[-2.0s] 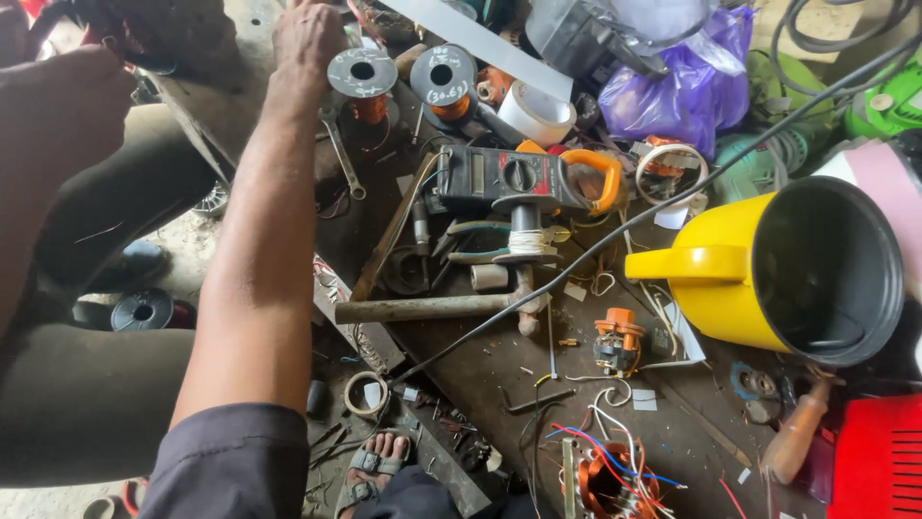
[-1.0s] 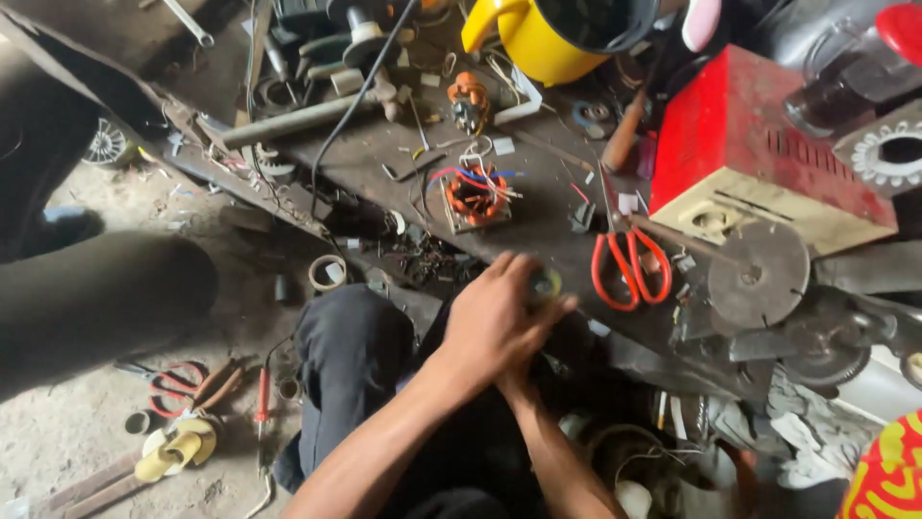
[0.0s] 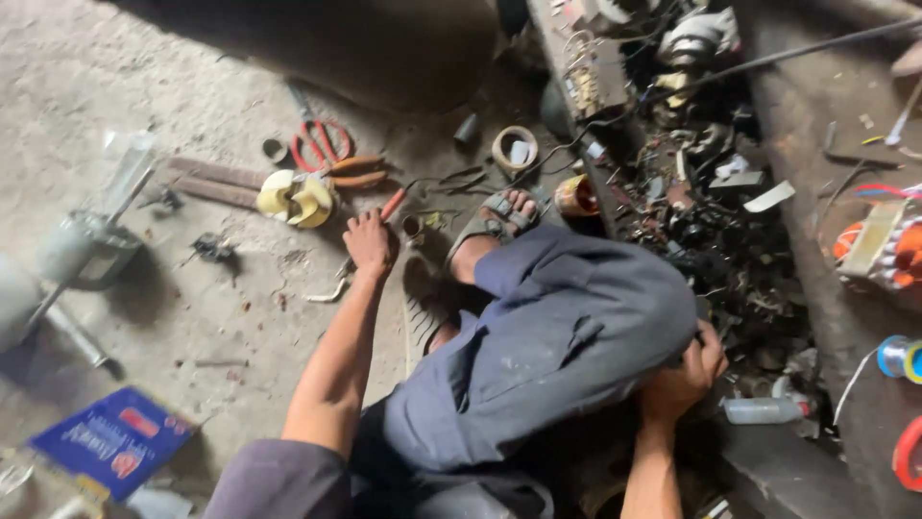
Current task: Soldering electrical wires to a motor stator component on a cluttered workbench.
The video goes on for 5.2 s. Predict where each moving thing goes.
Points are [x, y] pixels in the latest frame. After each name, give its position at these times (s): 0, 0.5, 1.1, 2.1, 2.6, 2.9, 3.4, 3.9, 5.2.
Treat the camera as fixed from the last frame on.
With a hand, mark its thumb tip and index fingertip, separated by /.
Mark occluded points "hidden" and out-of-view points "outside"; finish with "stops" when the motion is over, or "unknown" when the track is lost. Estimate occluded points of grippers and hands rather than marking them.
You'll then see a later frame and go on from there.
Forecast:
orange-handled soldering iron: [380, 219] [395, 208] [416, 305] outside outside outside outside outside outside
left hand: [382, 232]/[378, 218] [385, 232]/[388, 207] [466, 320]/[488, 304] [826, 343]/[799, 340] [695, 264]/[672, 248] [718, 278]/[698, 255] [796, 274]/[760, 268] [828, 245]/[787, 238] outside
right hand: [667, 331]/[669, 334] [690, 336]/[692, 328] [520, 326]/[473, 272] outside outside outside outside outside outside

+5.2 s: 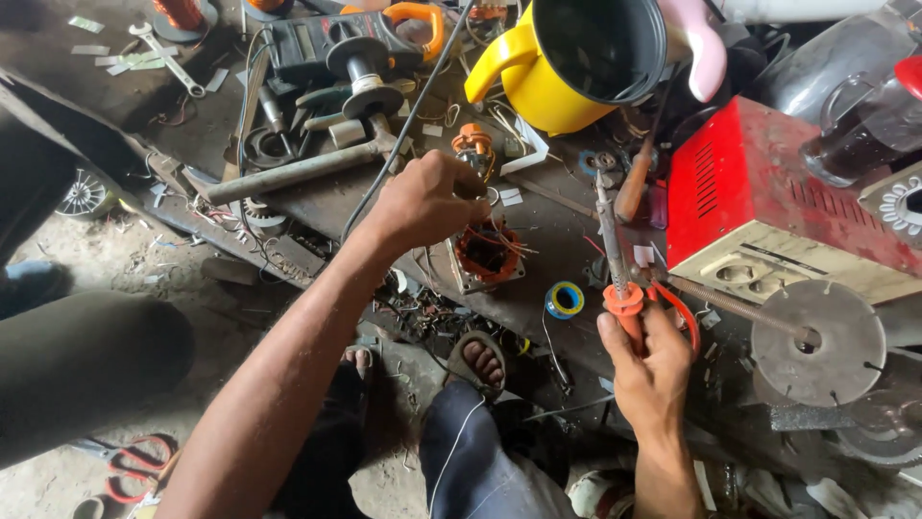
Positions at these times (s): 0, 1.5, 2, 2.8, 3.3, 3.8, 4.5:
orange-handled soldering iron: [622, 296] [667, 358] [644, 357] [553, 327] [523, 304] [494, 389] [506, 416]
left hand: [486, 206]/[483, 201] [556, 328]/[558, 320] [545, 350]/[549, 331] [500, 358]/[495, 379] [514, 379]/[503, 387] [472, 462]/[452, 483] [481, 472]/[443, 490]
right hand: [608, 318]/[610, 301] [646, 379]/[646, 366] [631, 382]/[627, 378] [547, 360]/[533, 340] [574, 354]/[563, 338] [614, 377]/[617, 356] [611, 351]/[613, 334]

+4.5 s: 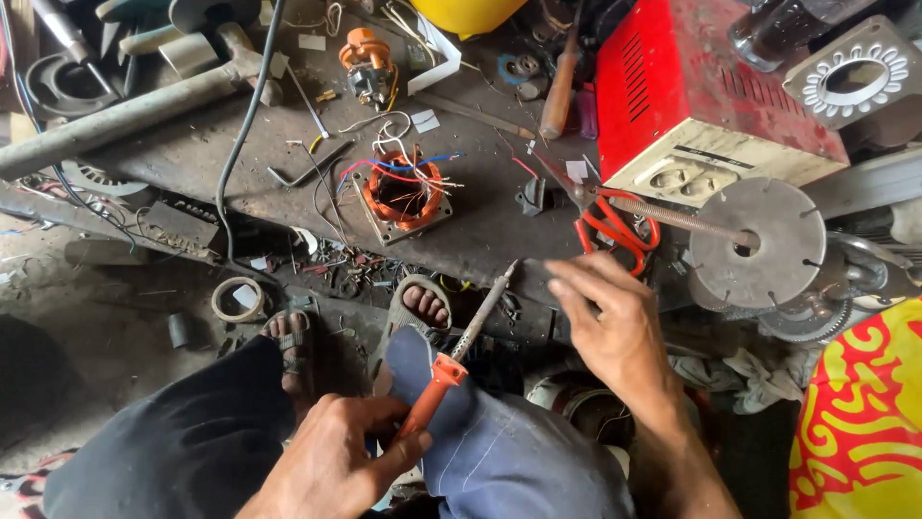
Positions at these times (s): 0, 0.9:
left hand: [430, 433]/[393, 460] [435, 434]/[390, 487]

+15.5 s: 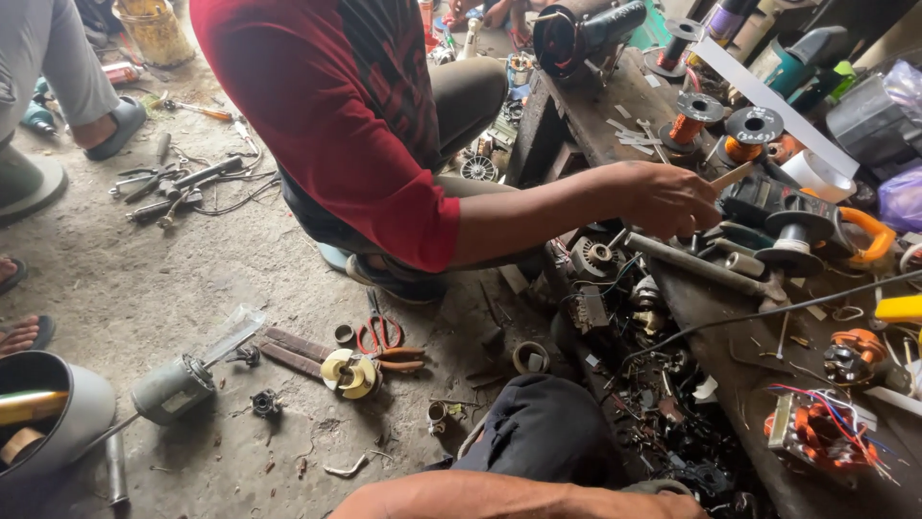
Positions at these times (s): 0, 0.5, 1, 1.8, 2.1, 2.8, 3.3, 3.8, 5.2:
blue spool of solder wire: hidden hidden hidden hidden outside hidden hidden [770, 456] hidden

